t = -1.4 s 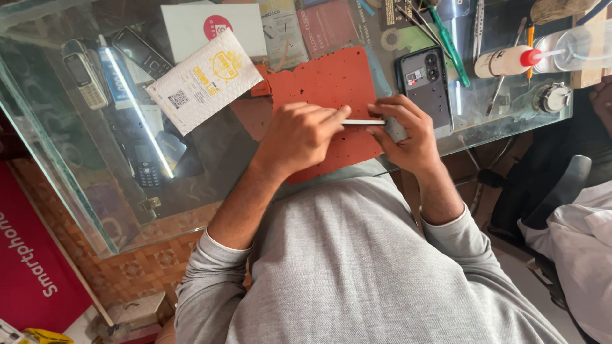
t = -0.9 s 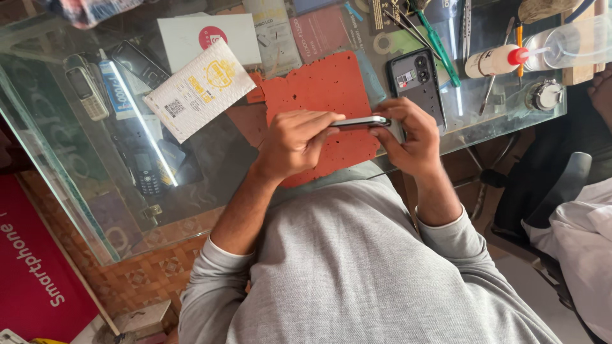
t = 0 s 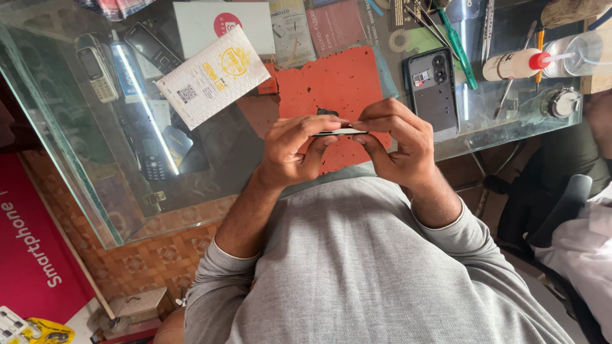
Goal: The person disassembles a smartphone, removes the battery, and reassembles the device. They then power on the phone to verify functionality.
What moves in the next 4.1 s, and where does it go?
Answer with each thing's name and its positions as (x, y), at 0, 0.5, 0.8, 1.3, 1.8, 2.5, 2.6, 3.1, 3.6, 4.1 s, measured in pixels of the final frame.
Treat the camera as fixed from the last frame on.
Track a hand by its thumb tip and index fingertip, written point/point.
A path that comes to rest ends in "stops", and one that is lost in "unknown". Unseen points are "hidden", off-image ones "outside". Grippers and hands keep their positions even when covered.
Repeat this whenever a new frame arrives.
smartphone with gold-printed screen film: (340, 133) (332, 128) (331, 124) (335, 128) (330, 134) (321, 134) (317, 139) (317, 135) (313, 116) (306, 112)
left hand: (337, 134)/(335, 124) (337, 135)/(334, 120) (300, 127)/(297, 111) (320, 135)/(316, 125) (316, 140)/(315, 130) (322, 139)/(321, 132) (323, 151)/(315, 120) (310, 134)/(314, 122) (289, 111)/(284, 102) (253, 110)/(249, 97)
right hand: (352, 135)/(361, 125) (348, 133)/(358, 116) (350, 133)/(358, 120) (361, 147)/(371, 113) (378, 130)/(382, 124) (344, 140)/(354, 136) (341, 141)/(348, 136) (331, 141)/(332, 130) (331, 122)/(336, 114) (343, 125)/(350, 106)

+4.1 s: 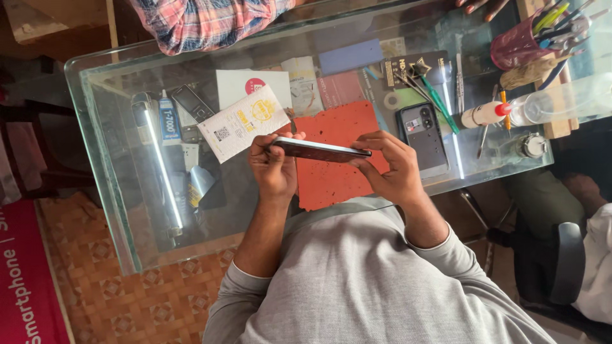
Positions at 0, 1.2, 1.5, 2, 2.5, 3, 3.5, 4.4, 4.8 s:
smartphone with gold-printed screen film: (320, 150) (330, 157) (332, 159) (330, 146) (329, 150) (333, 152) (323, 146) (329, 149) (323, 149)
left hand: (276, 150)/(274, 140) (325, 149)/(335, 147) (328, 152)/(336, 147) (294, 138)/(334, 128) (299, 140)/(342, 134) (304, 146)/(342, 139) (293, 139)/(334, 131) stops
right hand: (351, 160)/(356, 144) (359, 160)/(349, 103) (346, 164)/(346, 108) (368, 149)/(350, 108) (357, 160)/(353, 124) (352, 160)/(356, 115) (356, 165)/(348, 146) (361, 153)/(357, 118) (372, 154)/(368, 127)

